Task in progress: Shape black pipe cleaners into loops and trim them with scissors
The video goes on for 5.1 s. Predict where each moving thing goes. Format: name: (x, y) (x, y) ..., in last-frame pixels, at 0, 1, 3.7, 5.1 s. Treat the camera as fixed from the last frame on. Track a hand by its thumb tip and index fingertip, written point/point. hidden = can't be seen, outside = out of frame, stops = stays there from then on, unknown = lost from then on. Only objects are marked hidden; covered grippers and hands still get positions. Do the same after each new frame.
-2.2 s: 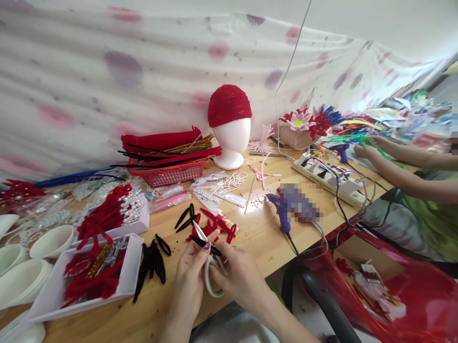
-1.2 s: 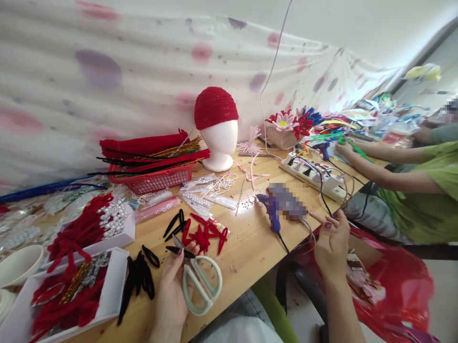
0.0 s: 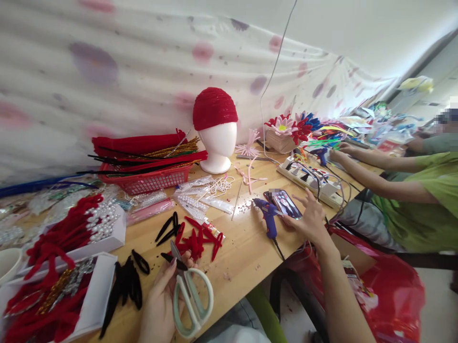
left hand: (179, 264)/(179, 246) (181, 263)/(181, 258) unknown
right hand: (282, 212)/(293, 197) (308, 206)/(309, 193) (303, 203)/(297, 191) (302, 200)/(301, 202)

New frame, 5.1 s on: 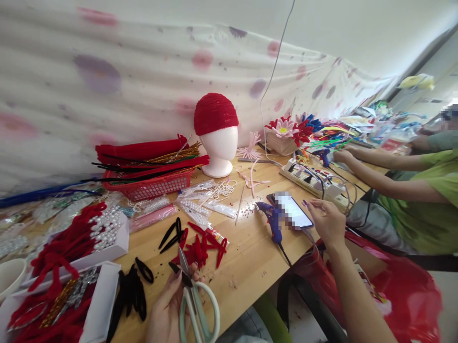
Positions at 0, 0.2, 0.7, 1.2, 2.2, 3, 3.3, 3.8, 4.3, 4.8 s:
right hand: (307, 203)/(306, 205) (297, 198)/(296, 197) (292, 199)/(292, 196) (309, 200)/(298, 199) (310, 204)/(299, 212) (303, 201)/(290, 204) (306, 201)/(294, 202) (307, 205)/(301, 199) (308, 204)/(304, 193) (284, 217)/(308, 196)

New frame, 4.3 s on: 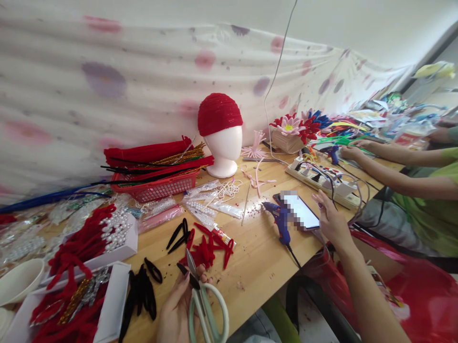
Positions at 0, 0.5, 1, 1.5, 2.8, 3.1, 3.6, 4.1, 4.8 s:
right hand: (317, 203)/(312, 191) (291, 217)/(316, 195) (292, 218)/(314, 195) (293, 219)/(314, 196) (297, 223)/(323, 198) (297, 222)/(322, 198) (295, 220)/(323, 197) (293, 218)/(315, 195) (292, 219)/(304, 199)

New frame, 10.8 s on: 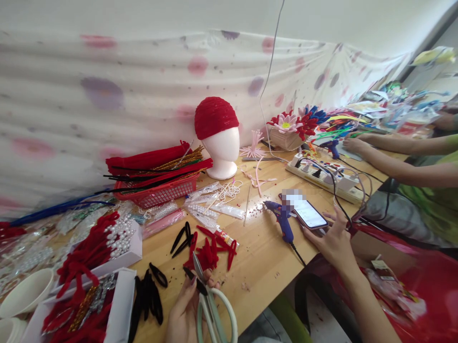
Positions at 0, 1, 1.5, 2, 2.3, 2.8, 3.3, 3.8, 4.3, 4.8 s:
right hand: (301, 225)/(331, 204) (299, 188)/(296, 196) (308, 207)/(297, 212) (338, 220)/(322, 220) (338, 225)/(324, 229) (319, 205)/(308, 196) (309, 200)/(298, 200) (310, 201)/(299, 198) (315, 201)/(306, 198) (314, 203)/(304, 201)

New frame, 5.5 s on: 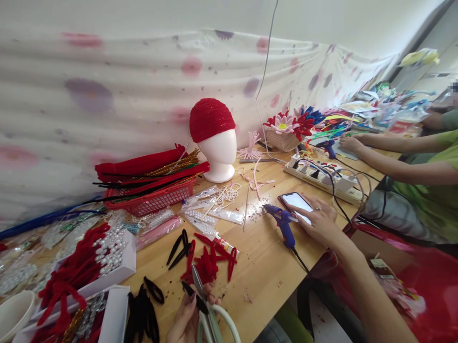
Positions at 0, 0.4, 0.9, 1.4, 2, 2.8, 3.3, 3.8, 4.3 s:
right hand: (295, 213)/(287, 205) (294, 215)/(286, 206) (297, 216)/(302, 197) (304, 227)/(331, 203) (303, 225)/(312, 204) (300, 224)/(311, 201) (300, 224)/(310, 201) (297, 226)/(324, 202) (297, 226)/(327, 204)

